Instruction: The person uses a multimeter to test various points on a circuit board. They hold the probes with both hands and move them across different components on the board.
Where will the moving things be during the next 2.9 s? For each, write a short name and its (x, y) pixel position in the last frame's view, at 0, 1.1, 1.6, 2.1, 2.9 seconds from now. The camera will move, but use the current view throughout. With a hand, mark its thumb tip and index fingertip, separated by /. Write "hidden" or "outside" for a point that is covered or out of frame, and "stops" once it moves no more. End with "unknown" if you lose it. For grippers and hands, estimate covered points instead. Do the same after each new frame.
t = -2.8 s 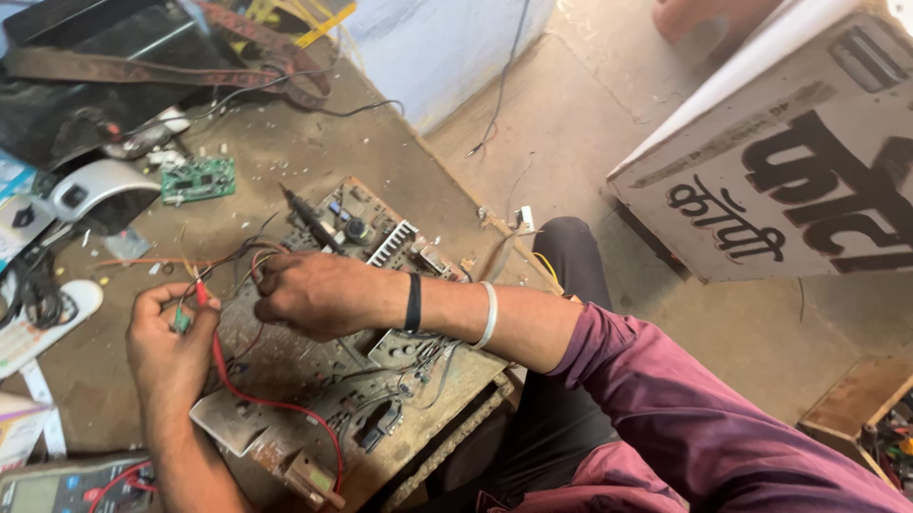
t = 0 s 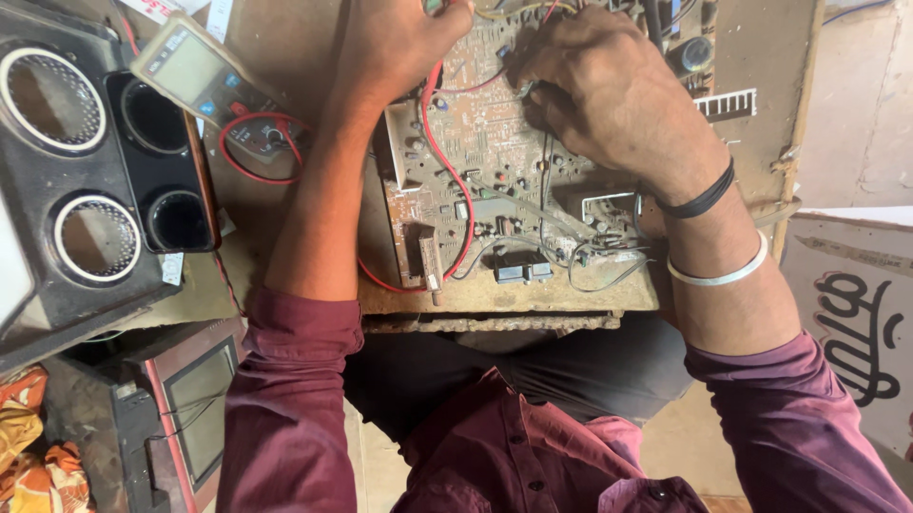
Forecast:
red multimeter probe: hidden outside outside (434, 61) hidden
small black electronic component: (526, 91) (533, 93) (539, 77) (529, 76) (529, 82)

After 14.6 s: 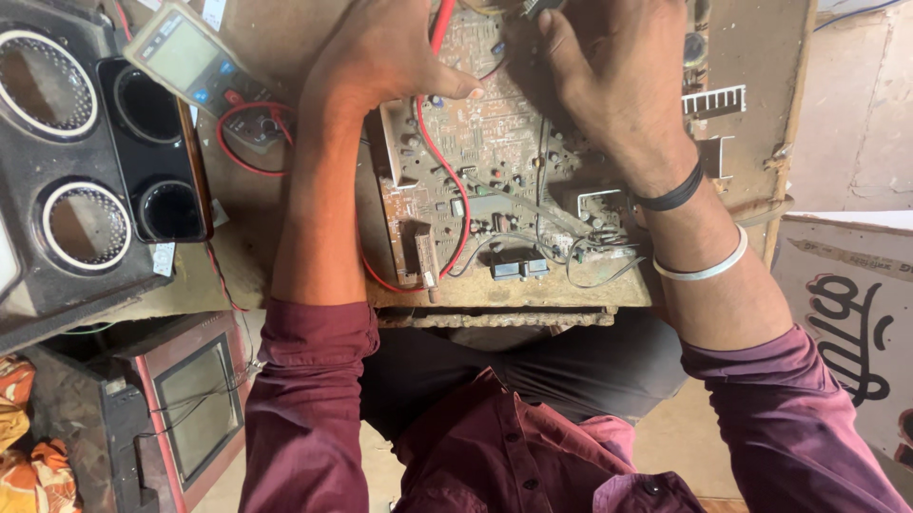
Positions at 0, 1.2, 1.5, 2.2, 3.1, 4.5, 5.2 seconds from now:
red multimeter probe: (445, 14) (447, 14) (445, 14) (451, 4) outside stops
small black electronic component: (539, 7) (521, 43) (520, 47) (522, 44) (521, 39) (530, 29) (527, 47)
left hand: (472, 86)/(448, 6) (475, 42)/(438, 7) (473, 41)/(438, 9) (475, 43)/(436, 5) (473, 38)/outside (482, 57)/outside (479, 49)/outside
right hand: (559, 25)/(576, 7) (532, 58)/(532, 29) (529, 61)/(530, 37) (530, 64)/(530, 33) (530, 57)/(535, 21) (543, 46)/(550, 0) (535, 64)/(530, 33)

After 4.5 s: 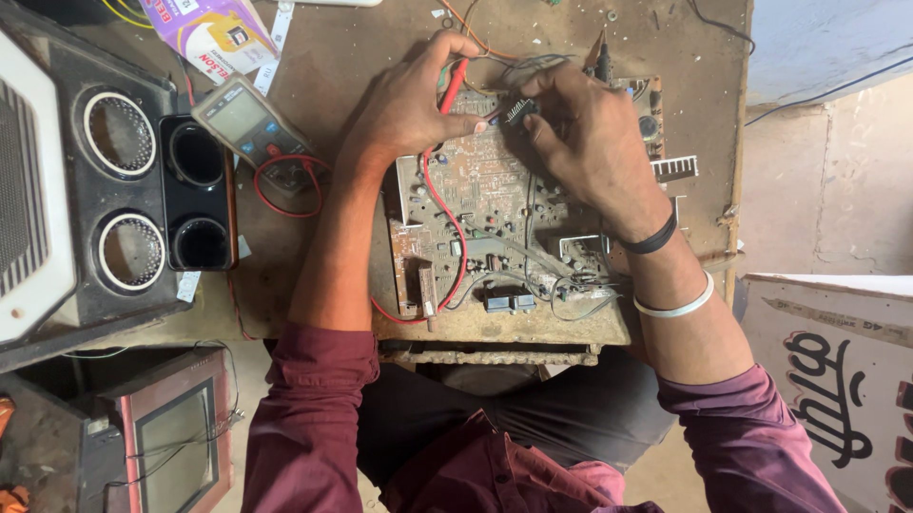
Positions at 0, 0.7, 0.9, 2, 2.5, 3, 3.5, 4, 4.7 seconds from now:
red multimeter probe: (454, 84) (454, 85) (453, 86) (456, 84) (452, 90) (453, 91) (456, 95) (457, 98) (454, 105)
small black electronic component: (518, 111) (516, 124) (515, 125) (511, 127) (508, 127) (508, 119) (497, 124) (495, 125) (488, 123)
left hand: (479, 131)/(463, 52) (478, 125)/(463, 52) (477, 126)/(463, 53) (484, 133)/(464, 56) (483, 131)/(466, 59) (483, 122)/(461, 61) (481, 121)/(452, 92) (482, 119)/(444, 112) (473, 111)/(447, 118)
right hand: (529, 123)/(533, 91) (523, 137)/(518, 114) (522, 140)/(521, 116) (515, 140)/(512, 116) (516, 144)/(512, 121) (517, 133)/(518, 111) (510, 136)/(500, 117) (509, 136)/(497, 120) (504, 135)/(494, 124)

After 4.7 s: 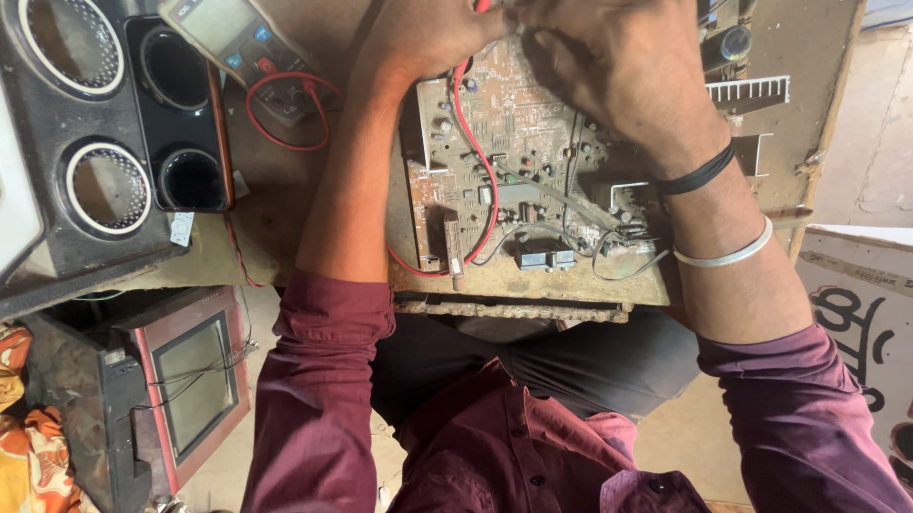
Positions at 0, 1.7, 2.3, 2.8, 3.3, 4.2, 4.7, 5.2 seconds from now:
red multimeter probe: (482, 6) outside outside outside stops
small black electronic component: (528, 29) hidden hidden hidden hidden hidden (562, 16) (549, 23)
left hand: (505, 15)/(473, 23) (516, 21)/(470, 10) (521, 27)/(477, 1) (531, 17)/outside (511, 22)/outside (511, 22)/outside (519, 29)/outside (520, 24)/outside
right hand: (547, 46)/(537, 29) (554, 42)/(538, 25) (552, 43)/(538, 29) (556, 34)/(541, 27) (548, 32)/(543, 12) (552, 39)/(548, 18) (573, 28)/(574, 1) (553, 41)/(557, 8)

